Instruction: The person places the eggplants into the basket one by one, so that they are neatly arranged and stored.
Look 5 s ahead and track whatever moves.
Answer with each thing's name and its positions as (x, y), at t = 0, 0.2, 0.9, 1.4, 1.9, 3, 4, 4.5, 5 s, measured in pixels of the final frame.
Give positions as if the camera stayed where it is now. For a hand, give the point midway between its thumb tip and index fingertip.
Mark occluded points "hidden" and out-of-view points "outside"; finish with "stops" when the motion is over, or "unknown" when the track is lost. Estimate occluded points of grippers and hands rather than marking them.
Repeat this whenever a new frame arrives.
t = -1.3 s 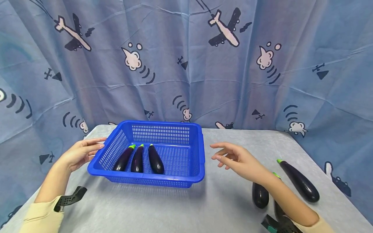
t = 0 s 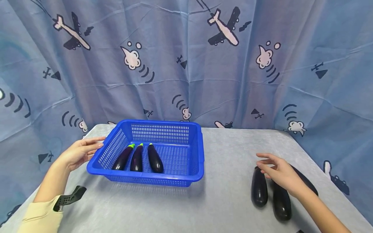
dark purple eggplant: (259, 187) (259, 187) (255, 184) (252, 183) (251, 182) (249, 171) (244, 164) (237, 159) (232, 156)
right hand: (262, 158) (264, 160) (259, 167) (255, 169) (253, 169) (256, 161) (251, 153) (244, 149) (237, 146)

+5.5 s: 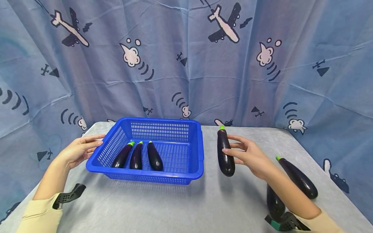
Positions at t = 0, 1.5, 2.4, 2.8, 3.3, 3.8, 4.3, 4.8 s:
dark purple eggplant: (225, 152) (201, 139) (185, 134) (178, 133) (173, 132) (168, 135) (165, 137) (164, 147)
right hand: (230, 142) (208, 129) (191, 125) (184, 124) (179, 124) (173, 127) (171, 130) (169, 141)

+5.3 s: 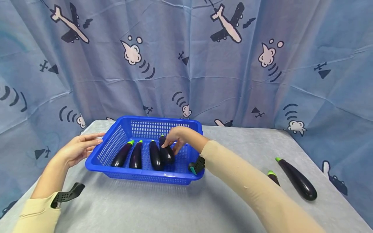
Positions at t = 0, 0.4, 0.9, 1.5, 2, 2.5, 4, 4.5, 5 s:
dark purple eggplant: (166, 150) (162, 155) (155, 156) stops
dark purple eggplant: (156, 156) (151, 156) (144, 156) stops
right hand: (171, 145) (166, 149) (161, 148) (162, 148) (164, 146) (166, 139) (172, 137) (176, 135) (191, 136)

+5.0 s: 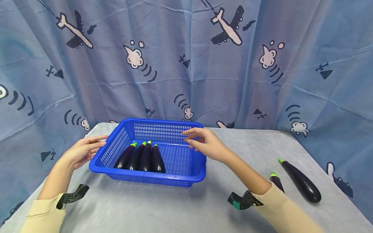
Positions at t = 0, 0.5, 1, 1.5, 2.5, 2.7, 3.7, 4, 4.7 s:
dark purple eggplant: (277, 183) (277, 183) (277, 183) (277, 183) (277, 183) (277, 183) (268, 193) (266, 191) (262, 183)
right hand: (192, 137) (209, 140) (233, 143) (255, 146) (275, 160) (278, 162) (272, 174) (268, 173) (267, 172)

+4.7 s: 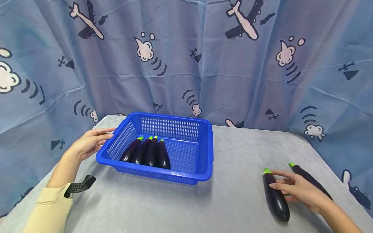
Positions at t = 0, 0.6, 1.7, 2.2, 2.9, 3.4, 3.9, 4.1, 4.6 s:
dark purple eggplant: (276, 196) (271, 192) (269, 182) (267, 172) (257, 158) (244, 145) (229, 136) (225, 134) (211, 130)
right hand: (276, 176) (275, 174) (275, 166) (274, 158) (263, 144) (249, 131) (234, 123) (230, 120) (217, 117)

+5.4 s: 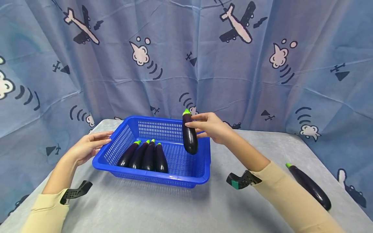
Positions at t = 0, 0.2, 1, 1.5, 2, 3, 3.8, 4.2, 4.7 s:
dark purple eggplant: (189, 133) (187, 133) (179, 138) (176, 141) (173, 148) (171, 155) (172, 157) stops
right hand: (195, 121) (193, 121) (183, 127) (180, 132) (177, 138) (174, 146) stops

